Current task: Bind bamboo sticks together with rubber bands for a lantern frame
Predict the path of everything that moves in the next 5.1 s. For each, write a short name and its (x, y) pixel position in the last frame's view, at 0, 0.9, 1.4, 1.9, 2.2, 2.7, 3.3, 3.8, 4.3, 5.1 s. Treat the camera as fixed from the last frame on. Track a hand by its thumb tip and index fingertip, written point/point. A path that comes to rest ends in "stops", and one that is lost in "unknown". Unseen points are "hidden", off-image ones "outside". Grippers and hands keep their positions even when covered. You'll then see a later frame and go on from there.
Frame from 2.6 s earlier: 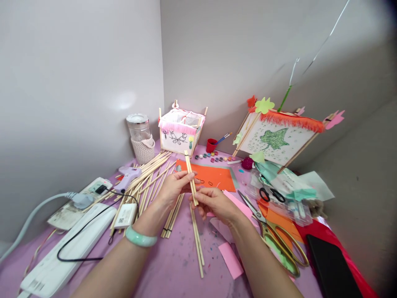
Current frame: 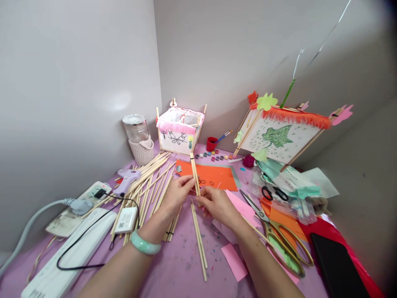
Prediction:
pair of bamboo sticks: (195, 176) (192, 183) (192, 183) (191, 184) (192, 184) (191, 185) (188, 191) (193, 191) (194, 195) (191, 192)
left hand: (199, 179)/(201, 180) (196, 180)/(198, 180) (196, 179)/(198, 177) (195, 179)/(197, 182) (195, 179)/(197, 181) (194, 175)/(197, 176) (185, 169)/(185, 169) (189, 171)/(191, 172) (188, 171)/(191, 171) (197, 181)/(199, 179)
right hand: (196, 199)/(199, 204) (191, 201)/(197, 209) (194, 200)/(194, 210) (193, 200)/(194, 209) (194, 200)/(193, 209) (188, 201)/(187, 206) (189, 195)/(189, 201) (195, 194)/(194, 202) (196, 193)/(199, 205) (188, 198)/(187, 202)

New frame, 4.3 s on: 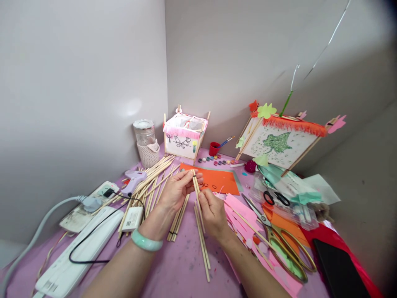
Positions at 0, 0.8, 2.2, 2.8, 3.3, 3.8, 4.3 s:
pair of bamboo sticks: (198, 195) (196, 193) (209, 190) (207, 194) (210, 199) (218, 200) (224, 204)
left hand: (194, 173)/(196, 173) (202, 182)/(203, 180) (212, 189)/(214, 197) (217, 189)/(212, 198) (221, 195)/(216, 204) (228, 198)/(225, 205) (235, 204)/(230, 210)
right hand: (200, 194)/(203, 206) (192, 199)/(192, 203) (215, 181)/(211, 181) (215, 184)/(212, 189) (335, 270)/(361, 272) (325, 270)/(363, 276) (326, 272)/(368, 279)

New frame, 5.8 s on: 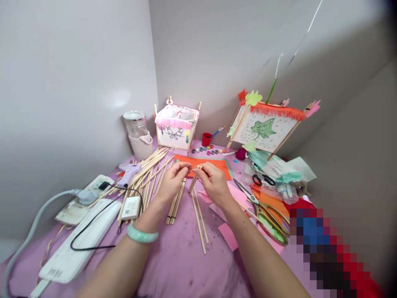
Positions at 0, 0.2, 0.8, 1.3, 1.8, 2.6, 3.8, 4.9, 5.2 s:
pair of bamboo sticks: (194, 181) (191, 179) (191, 178) (189, 178) (189, 181) (187, 189) (195, 192) (189, 192) (198, 195)
small black rubber band: hidden hidden hidden hidden (208, 170) (202, 169) (206, 185) (201, 174) (209, 186)
left hand: (188, 168)/(191, 166) (193, 166)/(198, 163) (191, 168)/(199, 171) (191, 167)/(198, 171) (198, 168)/(200, 177) (200, 171)/(195, 178) (209, 181)/(203, 193) (198, 173)/(196, 176) (210, 184)/(210, 188)
right hand: (195, 171)/(194, 176) (189, 180)/(191, 185) (187, 186)/(187, 189) (211, 173)/(210, 173) (208, 167)/(209, 168) (210, 170)/(210, 171) (207, 188)/(202, 182) (209, 175)/(215, 182) (208, 177)/(214, 183)

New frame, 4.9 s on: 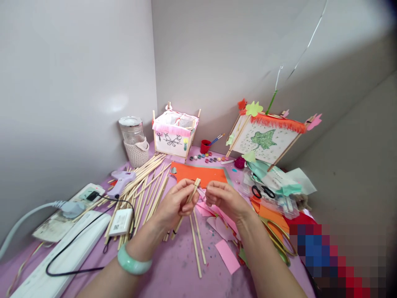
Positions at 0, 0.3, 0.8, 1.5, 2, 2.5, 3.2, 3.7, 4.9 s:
pair of bamboo sticks: (185, 207) (195, 210) (182, 210) (191, 211) (182, 209) (187, 209) (185, 207) (183, 213) (184, 206)
small black rubber band: (199, 187) (207, 201) (195, 186) (204, 198) (195, 185) (201, 191) (196, 189) (197, 190) (184, 177)
left hand: (195, 186)/(194, 190) (208, 199)/(208, 203) (193, 183)/(195, 187) (209, 199)/(207, 201) (194, 186)/(194, 185) (198, 191)/(199, 189) (198, 188)/(197, 188) (199, 187)/(198, 197) (187, 180)/(190, 172)
right hand: (208, 188)/(213, 196) (206, 191)/(213, 197) (200, 194)/(201, 199) (204, 191)/(210, 198) (200, 190)/(201, 193) (205, 191)/(211, 198) (204, 190)/(200, 191) (199, 184)/(197, 186) (175, 212)/(176, 224)

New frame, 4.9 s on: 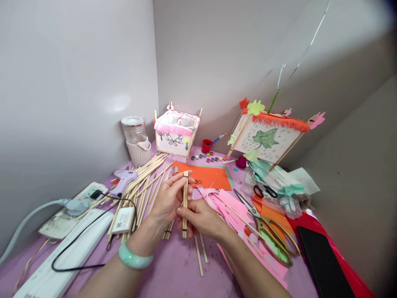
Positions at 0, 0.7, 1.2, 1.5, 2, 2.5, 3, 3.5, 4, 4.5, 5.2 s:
pair of bamboo sticks: (185, 204) (191, 195) (193, 198) (190, 201) (191, 212) (188, 212) (188, 211) (189, 211) (188, 211) (188, 205) (192, 205)
small black rubber band: (186, 176) (191, 183) (197, 186) (194, 182) (198, 185) (198, 185) (198, 185) (199, 185) (199, 184) (198, 184) (201, 186)
left hand: (189, 179)/(192, 171) (191, 182)/(198, 179) (196, 188)/(203, 186) (197, 187)/(202, 180) (200, 187)/(206, 188) (200, 188)/(205, 189) (199, 189)/(207, 185) (202, 191)/(205, 181) (203, 191)/(203, 179) (201, 189)/(204, 183) (202, 188)/(206, 196)
right hand: (177, 210)/(178, 222) (186, 201)/(187, 209) (187, 201)/(186, 208) (186, 212)/(188, 217) (203, 188)/(200, 188) (203, 189)/(200, 189) (202, 189)/(200, 187) (203, 188)/(200, 187) (203, 188)/(201, 184) (204, 188)/(199, 187) (204, 185)/(201, 186)

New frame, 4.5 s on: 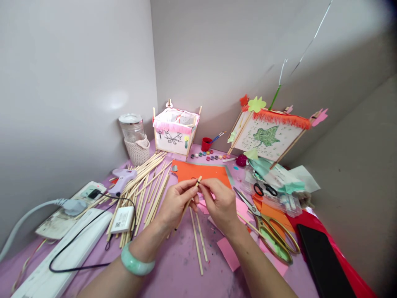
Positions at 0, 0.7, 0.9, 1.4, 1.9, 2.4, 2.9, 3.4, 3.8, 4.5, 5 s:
pair of bamboo sticks: (188, 204) (191, 205) (190, 206) (187, 213) (187, 209) (186, 210) (185, 216) (188, 212) (186, 211) (188, 208) (185, 205)
small black rubber band: (198, 183) (201, 185) (200, 186) (198, 184) (197, 185) (196, 184) (195, 184) (197, 184) (196, 184) (196, 182) (186, 180)
left hand: (200, 187)/(204, 182) (202, 187)/(206, 195) (201, 186)/(204, 196) (198, 187)/(198, 189) (198, 185)/(199, 186) (196, 182)/(196, 193) (194, 186)/(194, 195) (198, 184)/(198, 187) (198, 183)/(196, 189) (197, 183)/(197, 184) (189, 178)/(193, 177)
right hand: (203, 187)/(198, 185) (204, 183)/(201, 185) (203, 183)/(201, 184) (203, 187)/(198, 180) (203, 186)/(198, 180) (200, 187)/(195, 183) (200, 187)/(196, 187) (201, 186)/(198, 183) (202, 186)/(198, 181) (203, 184)/(200, 179) (183, 205)/(186, 217)

